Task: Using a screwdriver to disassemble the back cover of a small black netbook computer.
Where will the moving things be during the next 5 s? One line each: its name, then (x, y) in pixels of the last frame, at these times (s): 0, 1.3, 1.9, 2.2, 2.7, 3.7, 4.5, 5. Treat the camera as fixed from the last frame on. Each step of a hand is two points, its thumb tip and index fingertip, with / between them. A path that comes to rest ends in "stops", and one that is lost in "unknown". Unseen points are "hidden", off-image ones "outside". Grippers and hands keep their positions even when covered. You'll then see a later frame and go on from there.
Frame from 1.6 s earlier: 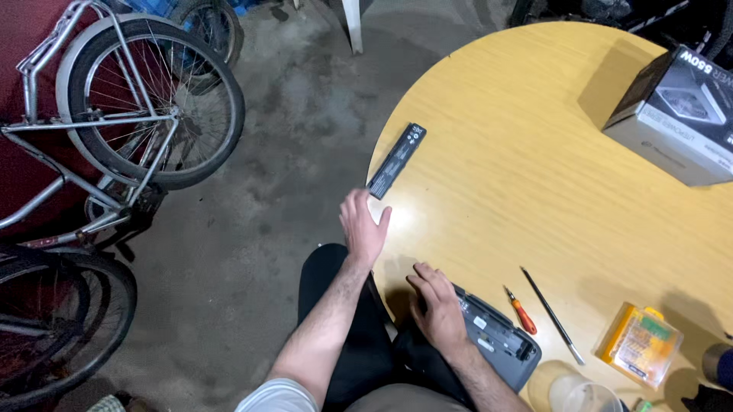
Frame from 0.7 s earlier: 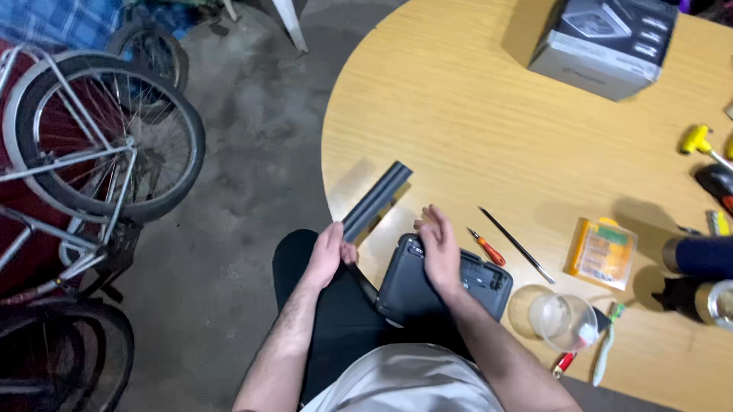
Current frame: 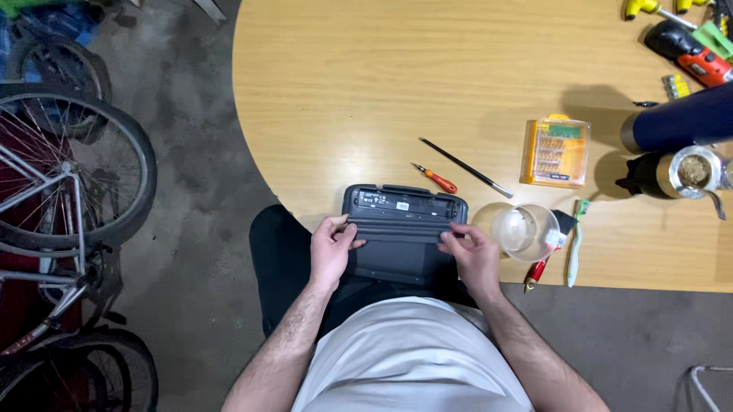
long black netbook battery: (401, 231) (406, 215) (406, 204) stops
left hand: (353, 225)/(349, 218) (356, 218)/(355, 203) (358, 210)/(358, 195) (359, 208)/(357, 193) (360, 205)/(352, 207) (368, 215)/(370, 185) (393, 218)/(395, 194) (419, 286)/(424, 234)
right hand: (446, 236)/(451, 228) (455, 231)/(459, 219) (453, 221)/(457, 208) (451, 221)/(458, 208) (450, 220)/(458, 207) (447, 216)/(460, 198) (431, 205)/(448, 193) (434, 196)/(446, 191)

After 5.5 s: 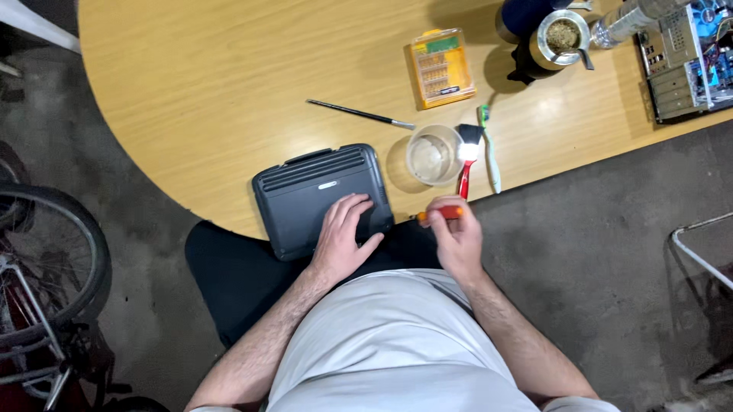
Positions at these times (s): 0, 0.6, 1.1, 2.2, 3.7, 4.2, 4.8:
orange-red screwdriver: (440, 214) (455, 139) (454, 138) (425, 182) (421, 213) (409, 215) (382, 208)
left hand: (380, 238)/(371, 203) (441, 182)/(413, 120) (442, 184)/(416, 124) (384, 190)/(386, 189) (374, 232)/(373, 205) (340, 249)/(330, 202) (294, 263)/(278, 219)
right hand: (433, 210)/(430, 210) (446, 144)/(451, 134) (448, 144)/(452, 135) (431, 175)/(438, 171) (413, 214)/(429, 204) (398, 224)/(416, 205) (376, 213)/(391, 193)

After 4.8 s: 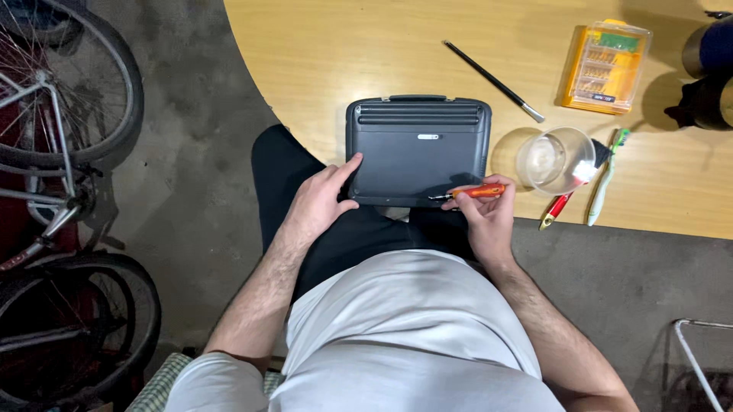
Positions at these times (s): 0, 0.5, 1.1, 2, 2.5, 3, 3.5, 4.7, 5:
small black netbook: (418, 152) (434, 133) stops
orange-red screwdriver: (473, 192) (412, 175) (403, 178) (387, 194) (381, 192) stops
left hand: (354, 208)/(359, 157) (379, 202)/(375, 147) (371, 201)/(377, 148) stops
right hand: (462, 195)/(487, 181) (400, 182)/(419, 165) (392, 183)/(408, 169) (381, 194)/(385, 192) (380, 190)/(399, 192) (383, 195)/(397, 197) (377, 199)/(391, 197) (383, 195)/(393, 192) (381, 190)/(399, 197)

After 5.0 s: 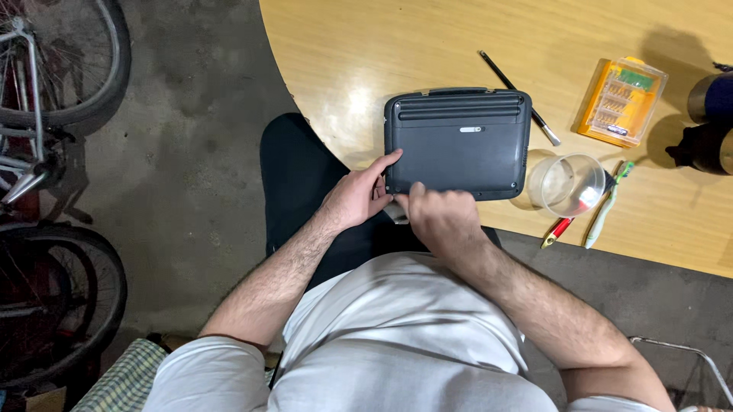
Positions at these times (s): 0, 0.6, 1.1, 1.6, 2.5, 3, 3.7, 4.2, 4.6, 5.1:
orange-red screwdriver: (402, 198) (402, 198) (400, 197) (402, 197) (396, 196) (398, 196) (414, 203) (500, 236) (557, 241) (591, 213)
left hand: (388, 200)/(399, 157) (388, 199)/(401, 154) (389, 200)/(402, 154) (389, 198)/(402, 153) (389, 199)/(401, 155) (388, 197)/(401, 152) (393, 200)/(403, 156) (467, 222)/(469, 227) (497, 231)/(497, 229) (497, 221)/(494, 220)
right hand: (406, 196)/(422, 204) (408, 193)/(424, 199) (407, 194)/(424, 201) (408, 195)/(422, 201) (399, 196)/(414, 205) (403, 197)/(415, 204) (414, 207)/(422, 208) (493, 235)/(498, 226) (548, 238)/(550, 234) (583, 208)/(590, 205)

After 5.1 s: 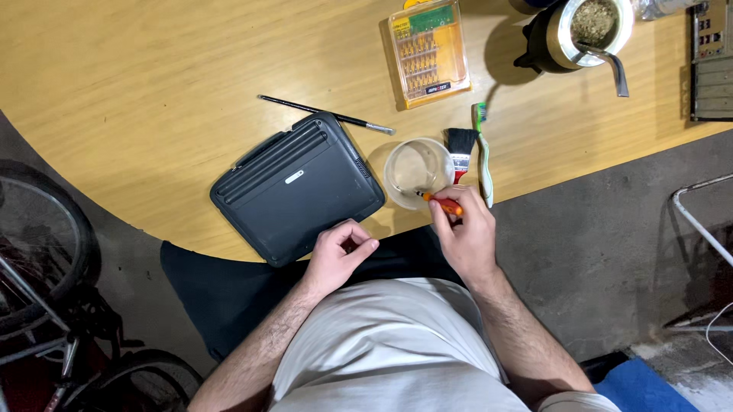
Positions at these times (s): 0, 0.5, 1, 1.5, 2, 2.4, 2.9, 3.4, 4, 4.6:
orange-red screwdriver: (442, 203) (438, 203) (414, 214) (243, 188) (319, 192) (401, 226) (383, 234) (306, 238) stops
left hand: (374, 243)/(371, 244) (373, 244)/(363, 251) (350, 249)/(346, 249) (236, 223)/(223, 230) (252, 229)/(201, 197) (272, 219)/(250, 200) (286, 263)/(255, 214) (276, 260)/(254, 227) (278, 262)/(257, 233) (282, 252)/(253, 222)
right hand: (432, 201)/(436, 196) (429, 201)/(432, 197) (420, 210)/(422, 206) (233, 188)/(245, 173) (313, 185)/(325, 170) (398, 219)/(413, 209) (377, 231)/(389, 218) (295, 243)/(307, 227) stops

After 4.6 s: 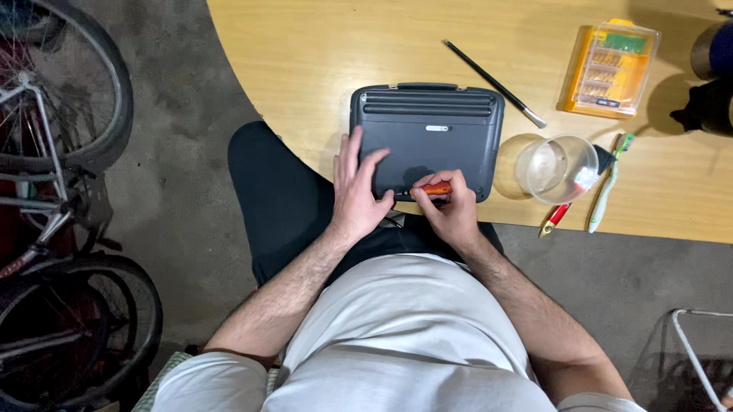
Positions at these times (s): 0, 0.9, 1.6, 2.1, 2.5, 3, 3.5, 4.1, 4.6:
orange-red screwdriver: (429, 189) (407, 196) (395, 203) (391, 202) stops
right hand: (416, 189)/(432, 183) (406, 197)/(413, 194) (412, 209)/(413, 215) (408, 208)/(409, 205) (396, 202)/(420, 205) (401, 203)/(417, 205) (397, 200)/(417, 198) (400, 205)/(416, 189) (402, 203)/(413, 192)

